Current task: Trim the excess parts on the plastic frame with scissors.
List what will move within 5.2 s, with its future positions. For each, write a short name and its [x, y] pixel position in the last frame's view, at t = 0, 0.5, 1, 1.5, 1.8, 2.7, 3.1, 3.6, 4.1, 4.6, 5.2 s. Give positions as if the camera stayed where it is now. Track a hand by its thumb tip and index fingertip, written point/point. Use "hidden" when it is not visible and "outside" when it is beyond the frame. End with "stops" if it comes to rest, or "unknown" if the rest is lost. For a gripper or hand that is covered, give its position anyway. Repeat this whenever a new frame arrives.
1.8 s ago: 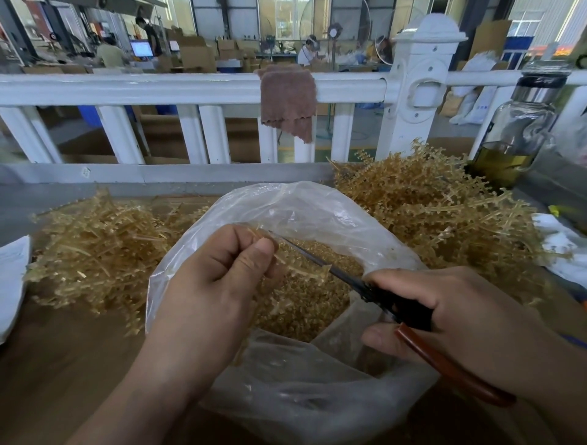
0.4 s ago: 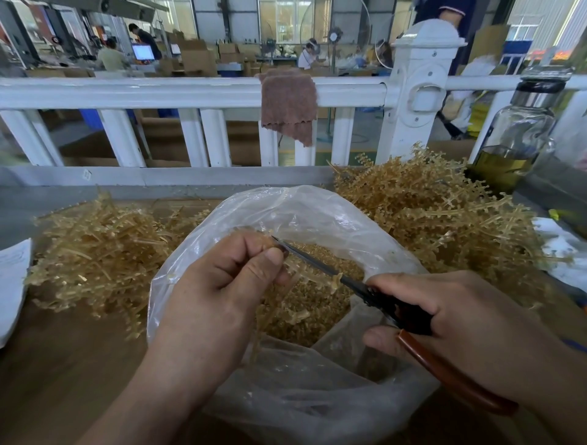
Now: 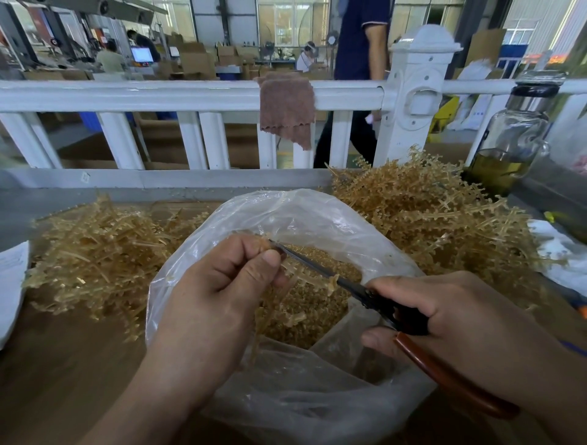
scissors with red-brown handles: [381, 304] [377, 303] [375, 305] [375, 306] [375, 304] [377, 307] [376, 309] [376, 308] [389, 272] [423, 249] [431, 247]
amber branched plastic frame: [281, 273] [280, 273] [278, 274] [274, 268] [272, 268] [276, 272] [275, 272] [275, 273] [302, 290] [337, 279] [327, 271]
left hand: [274, 255]/[284, 274] [272, 254]/[283, 278] [274, 254]/[283, 280] [264, 247]/[281, 267] [267, 249]/[276, 263] [269, 253]/[281, 269] [271, 252]/[280, 272] [271, 248]/[281, 266] [292, 256]/[292, 285] [284, 255]/[274, 228] [331, 302]/[316, 287]
right hand: [365, 345]/[376, 324] [364, 344]/[382, 327] [359, 342]/[384, 330] [355, 342]/[375, 322] [355, 341]/[362, 310] [358, 349]/[365, 321] [358, 349]/[371, 327] [359, 344]/[367, 319] [352, 303]/[345, 250] [372, 276]/[381, 231] [370, 264]/[392, 221]

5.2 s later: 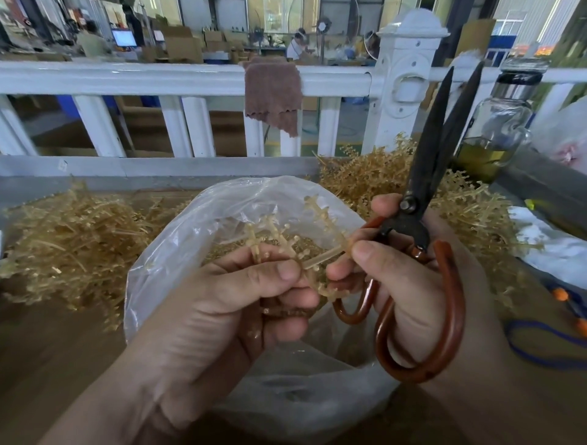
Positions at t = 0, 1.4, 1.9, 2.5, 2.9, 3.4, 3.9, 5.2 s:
scissors with red-brown handles: [408, 229] [365, 278] [363, 285] [356, 289] [356, 289] [354, 290] [352, 288] [344, 289]
amber branched plastic frame: [305, 255] [221, 210] [219, 210] [219, 210] [222, 210] [225, 212] [224, 212] [221, 216]
left hand: [307, 285]/[293, 271] [240, 231]/[217, 219] [237, 232]/[215, 220] [238, 232]/[219, 217] [239, 231]/[220, 217] [239, 233]/[221, 223] [239, 232]/[221, 220] [231, 230]/[216, 227]
right hand: [349, 247]/[371, 204] [348, 324]/[330, 277] [347, 332]/[340, 294] [345, 333]/[334, 295] [338, 329]/[337, 300] [335, 326]/[341, 304] [335, 326]/[347, 311] [323, 321]/[331, 299]

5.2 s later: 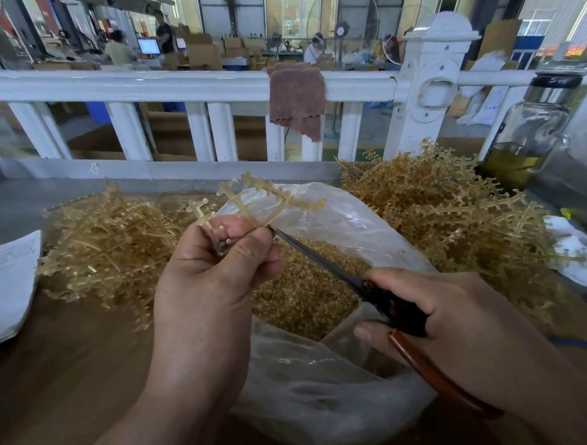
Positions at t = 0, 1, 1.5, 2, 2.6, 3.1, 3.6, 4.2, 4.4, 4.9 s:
right hand: [359, 329]/[363, 307] [365, 328]/[378, 325] [368, 326]/[389, 329] [370, 328]/[389, 328] [370, 329]/[395, 330] [368, 325]/[398, 321] [363, 339]/[380, 324] [368, 324]/[366, 299] [364, 329]/[366, 303] [363, 331]/[372, 310]

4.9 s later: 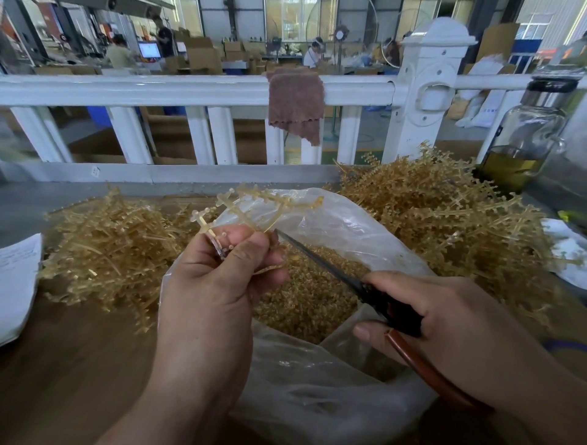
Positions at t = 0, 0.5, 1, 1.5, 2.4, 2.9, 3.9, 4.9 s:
left hand: [260, 237]/[252, 242] [259, 237]/[248, 245] [266, 239]/[259, 241] [269, 241]/[259, 241] [271, 240]/[271, 240] [280, 239]/[281, 245] [273, 243]/[268, 248] [275, 242]/[274, 239]
right hand: [358, 332]/[368, 312] [354, 332]/[364, 317] [353, 329]/[356, 304] [354, 330]/[370, 316] [364, 337]/[351, 287] [367, 326]/[367, 298] [368, 331]/[360, 305] [371, 341]/[368, 312]

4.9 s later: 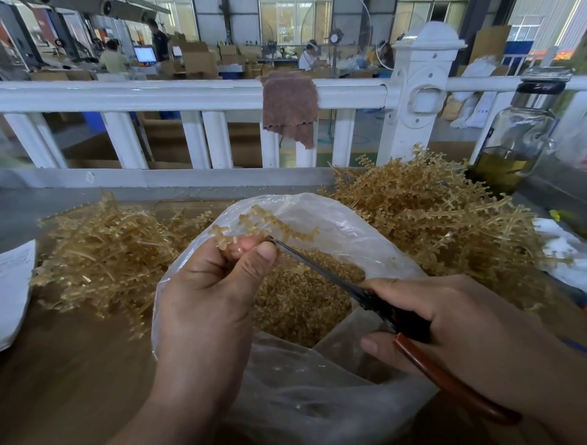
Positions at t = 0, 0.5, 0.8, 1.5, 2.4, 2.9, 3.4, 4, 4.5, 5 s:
scissors with red-brown handles: [381, 306] [385, 309] [382, 308] [373, 305] [371, 304] [373, 306] [372, 307] [369, 310] [374, 303] [374, 305]
amber branched plastic frame: [257, 234] [261, 236] [258, 237] [257, 238] [269, 244] [272, 245] [271, 247] [269, 252] [276, 247] [278, 249]
left hand: [269, 248]/[268, 245] [278, 250]/[273, 243] [273, 247]/[265, 251] [254, 242]/[265, 248] [261, 243]/[276, 247] [262, 244]/[276, 254] [262, 247]/[278, 251] [255, 238]/[266, 237] [262, 244]/[264, 243] [269, 242]/[273, 245]
right hand: [365, 346]/[363, 316] [368, 335]/[373, 328] [371, 335]/[376, 328] [360, 342]/[371, 327] [351, 336]/[350, 308] [352, 335]/[367, 331] [355, 334]/[371, 331] [348, 342]/[366, 329] [354, 333]/[369, 321] [352, 333]/[380, 328]

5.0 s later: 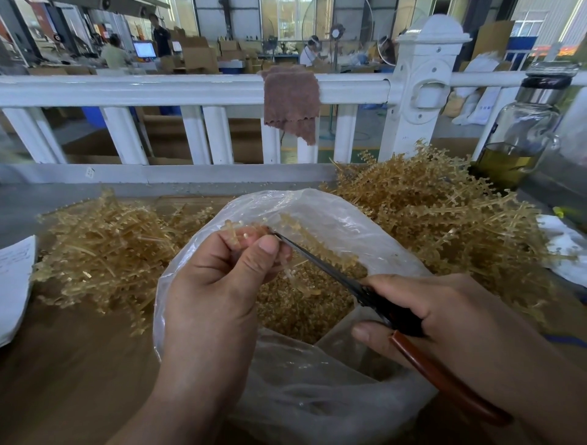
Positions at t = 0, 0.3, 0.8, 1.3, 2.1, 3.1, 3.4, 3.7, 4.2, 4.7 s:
left hand: [271, 239]/[275, 241] [270, 237]/[276, 242] [269, 243]/[279, 244] [256, 236]/[271, 240] [262, 242]/[270, 244] [259, 237]/[269, 240] [260, 237]/[270, 242] [264, 240]/[272, 242] [269, 242]/[275, 246] [263, 241]/[273, 247]
right hand: [355, 330]/[383, 325] [355, 331]/[385, 328] [357, 333]/[387, 333] [359, 325]/[380, 312] [350, 332]/[366, 320] [350, 338]/[358, 304] [351, 334]/[356, 305] [350, 337]/[355, 307] [346, 332]/[370, 322] [346, 329]/[369, 324]

